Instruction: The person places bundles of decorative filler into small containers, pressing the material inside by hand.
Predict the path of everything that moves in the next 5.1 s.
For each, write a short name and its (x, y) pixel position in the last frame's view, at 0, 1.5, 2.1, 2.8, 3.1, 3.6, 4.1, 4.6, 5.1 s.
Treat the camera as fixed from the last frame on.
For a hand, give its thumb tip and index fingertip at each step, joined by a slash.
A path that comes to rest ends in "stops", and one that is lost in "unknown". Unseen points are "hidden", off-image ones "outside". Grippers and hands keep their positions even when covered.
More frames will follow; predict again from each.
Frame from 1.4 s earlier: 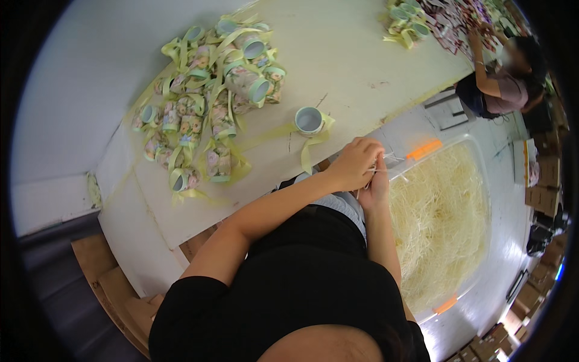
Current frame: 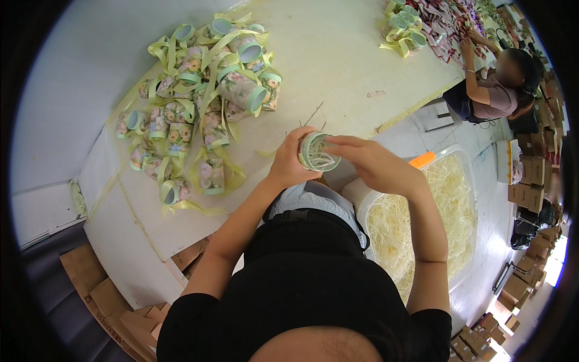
floral cup with yellow ribbon: (318, 151) (323, 162) (319, 163) (320, 165) (318, 161) (316, 166) (313, 160) (324, 162) (323, 153)
bundle of shredded paper filler: (318, 153) (320, 163) (318, 167) (322, 179) (311, 165) (321, 181) (317, 169) (318, 160) (319, 151)
left hand: (321, 168)/(312, 130) (327, 178)/(317, 141) (329, 178)/(317, 141) (323, 174)/(321, 143) (323, 178)/(315, 136) (321, 178)/(320, 149) (321, 164)/(309, 142) (324, 168)/(325, 147) (336, 166)/(313, 129)
right hand: (357, 166)/(330, 151) (345, 189)/(337, 185) (349, 188)/(329, 179) (348, 194)/(326, 185) (347, 184)/(327, 176) (347, 192)/(326, 191) (348, 178)/(325, 177) (345, 187)/(342, 185) (380, 194)/(360, 178)

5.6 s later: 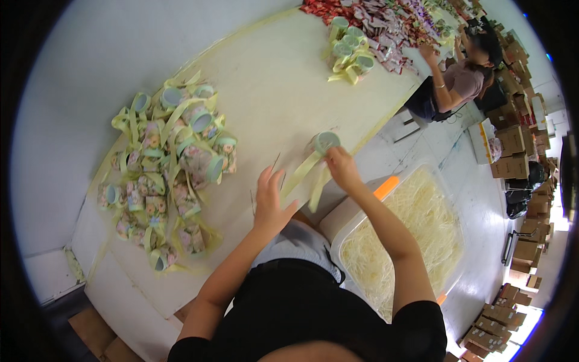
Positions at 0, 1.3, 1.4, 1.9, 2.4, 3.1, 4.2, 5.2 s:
floral cup with yellow ribbon: (323, 147) (374, 85) stops
floral cup with yellow ribbon: (204, 164) (204, 164) (215, 175) (275, 199) (292, 168) (282, 163) stops
bundle of shredded paper filler: hidden hidden hidden (366, 247) (418, 255) (436, 282) (371, 257) (387, 234)
left hand: (292, 200)/(279, 171) (216, 171)/(215, 149) (218, 177)/(225, 152) (287, 207)/(270, 197) (302, 178)/(293, 157) (355, 239)/(363, 233) (366, 255)/(370, 253) (389, 241)/(387, 242)
right hand: (326, 159)/(329, 155) (406, 225)/(409, 215) (400, 224)/(403, 214) (363, 248)/(367, 241) (416, 259)/(421, 253) (456, 279)/(455, 279) (386, 270)/(401, 255) (406, 271)/(425, 264)

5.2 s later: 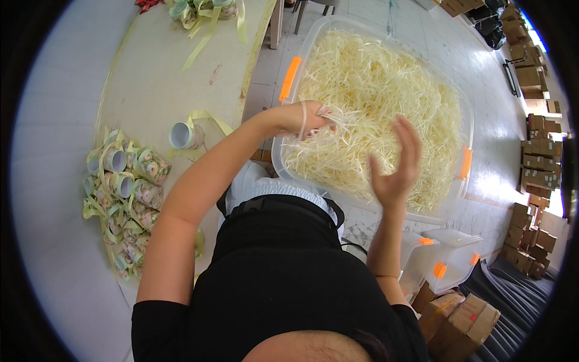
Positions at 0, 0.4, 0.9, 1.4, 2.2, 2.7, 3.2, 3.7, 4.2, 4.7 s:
floral cup with yellow ribbon: (186, 136) (186, 136) (186, 136) (186, 136) (186, 136) (186, 136) (186, 136) (186, 136) (195, 126) (185, 132)
bundle of shredded paper filler: (327, 119) (344, 115) (341, 135) (359, 128) (326, 112) (336, 128) (291, 132) (220, 102) (191, 116) (191, 131)
left hand: (334, 125)/(336, 128) (327, 117)/(342, 113) (332, 132)/(333, 134) (351, 161)/(358, 142) (321, 92)/(328, 78) (335, 130)/(343, 112) (296, 141)/(296, 103) (200, 150)/(167, 139) (226, 136)/(175, 109) (214, 143)/(160, 112)
right hand: (369, 150)/(388, 125) (285, 149)/(292, 120) (332, 140)/(336, 125) (375, 107)/(364, 114) (358, 144)/(337, 127) (352, 120)/(331, 103) (305, 106)/(298, 106) (213, 81)/(215, 79) (190, 117)/(184, 101) (208, 155)/(183, 133)

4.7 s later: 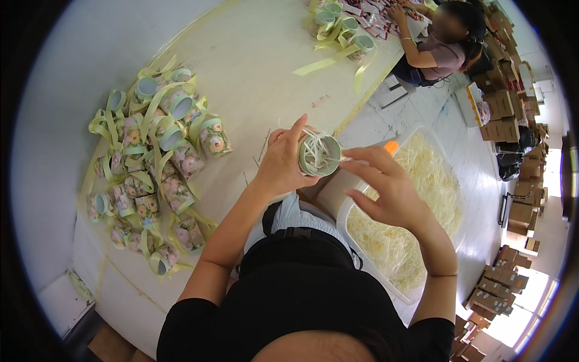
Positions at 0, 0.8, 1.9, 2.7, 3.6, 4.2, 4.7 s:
floral cup with yellow ribbon: (318, 155) (337, 181) (343, 192) (348, 198) (341, 199) (343, 190) (325, 153)
bundle of shredded paper filler: (316, 154) (331, 179) hidden hidden (337, 198) (336, 187) (325, 146)
left hand: (319, 174)/(305, 117) (328, 202)/(329, 140) (334, 211)/(341, 145) (336, 218)/(360, 163) (330, 216)/(343, 159) (340, 204)/(324, 151) (319, 175)/(298, 134)
right hand: (350, 198)/(346, 169) (362, 171)/(359, 138) (358, 209)/(344, 207) (360, 212)/(353, 209) (358, 224)/(353, 214) (381, 223)/(370, 214) (331, 169)/(331, 160)

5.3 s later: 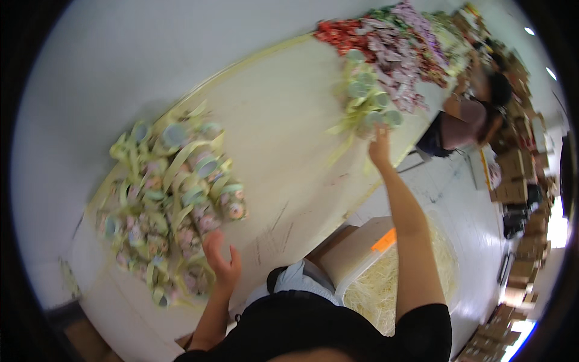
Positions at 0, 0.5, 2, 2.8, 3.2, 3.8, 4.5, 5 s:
floral cup with yellow ribbon: (233, 202) (235, 199) (288, 248) (290, 245) (299, 251) stops
bundle of shredded paper filler: hidden hidden (385, 300) (387, 302) (372, 276) (415, 284) (404, 302) (416, 318)
left hand: (233, 245)/(222, 231) (241, 215)/(232, 180) (276, 234)/(279, 225) (277, 231)/(286, 217) (297, 240)/(314, 217) (286, 241)/(286, 218) (388, 307)/(390, 301) (398, 299)/(399, 292)
right hand: (373, 145)/(374, 124) (406, 248)/(412, 238) (390, 305)/(392, 297) (409, 310)/(425, 305) (370, 277)/(382, 268) (419, 284)/(422, 280) (427, 302)/(424, 292) (438, 328)/(437, 327)

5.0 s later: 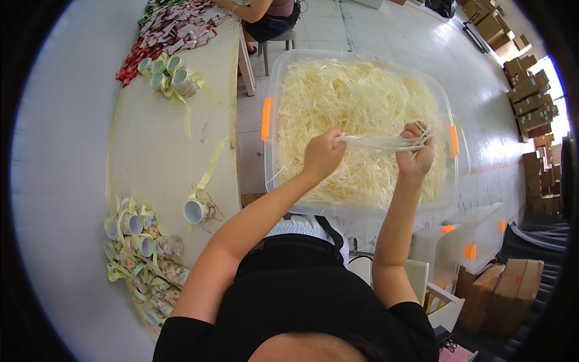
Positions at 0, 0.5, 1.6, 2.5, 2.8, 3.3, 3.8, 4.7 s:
bundle of shredded paper filler: (389, 143) (368, 134) (335, 161) (323, 163) (312, 164) (305, 183) (319, 157) (300, 161)
left hand: (342, 149)/(337, 142) (346, 187)/(346, 162) (314, 155)/(322, 157) (320, 181)/(322, 162) (319, 169)/(322, 157) (308, 175)/(319, 167) (316, 151)/(319, 143) (303, 151)/(309, 147)
right hand: (430, 127)/(423, 127) (394, 126)/(379, 109) (352, 147)/(346, 137) (310, 167)/(311, 156) (313, 181)/(314, 167) (287, 157)/(282, 153) (322, 144)/(307, 138) (295, 159)/(297, 148)

